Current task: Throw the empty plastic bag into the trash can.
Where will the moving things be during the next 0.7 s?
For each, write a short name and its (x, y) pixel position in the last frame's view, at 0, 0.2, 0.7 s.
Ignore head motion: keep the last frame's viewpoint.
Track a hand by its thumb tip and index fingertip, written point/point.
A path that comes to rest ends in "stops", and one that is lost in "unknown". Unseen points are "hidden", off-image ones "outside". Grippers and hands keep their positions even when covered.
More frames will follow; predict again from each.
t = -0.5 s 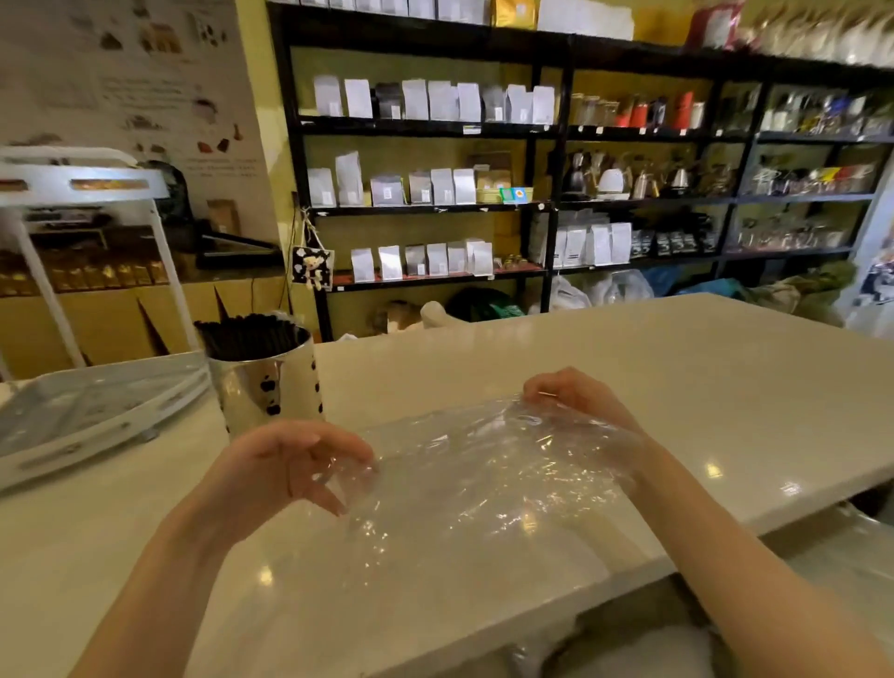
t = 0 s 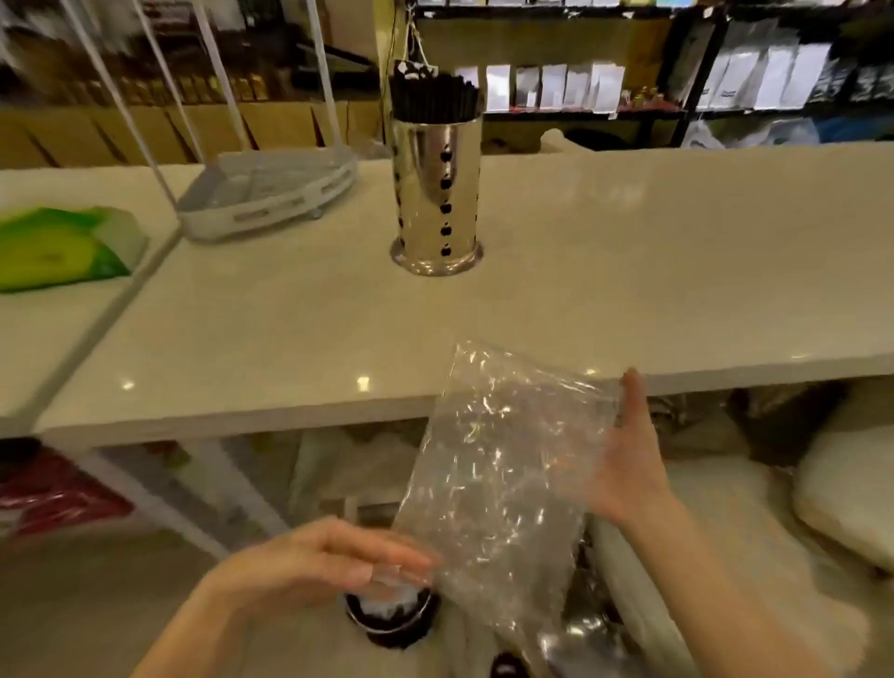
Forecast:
clear plastic bag: (503, 482) (437, 564) (393, 615)
left hand: (392, 557)/(435, 545) (368, 674)/(397, 648) (379, 663)/(392, 662)
right hand: (600, 360)/(512, 376) (483, 556)/(447, 556) (426, 633)/(411, 604)

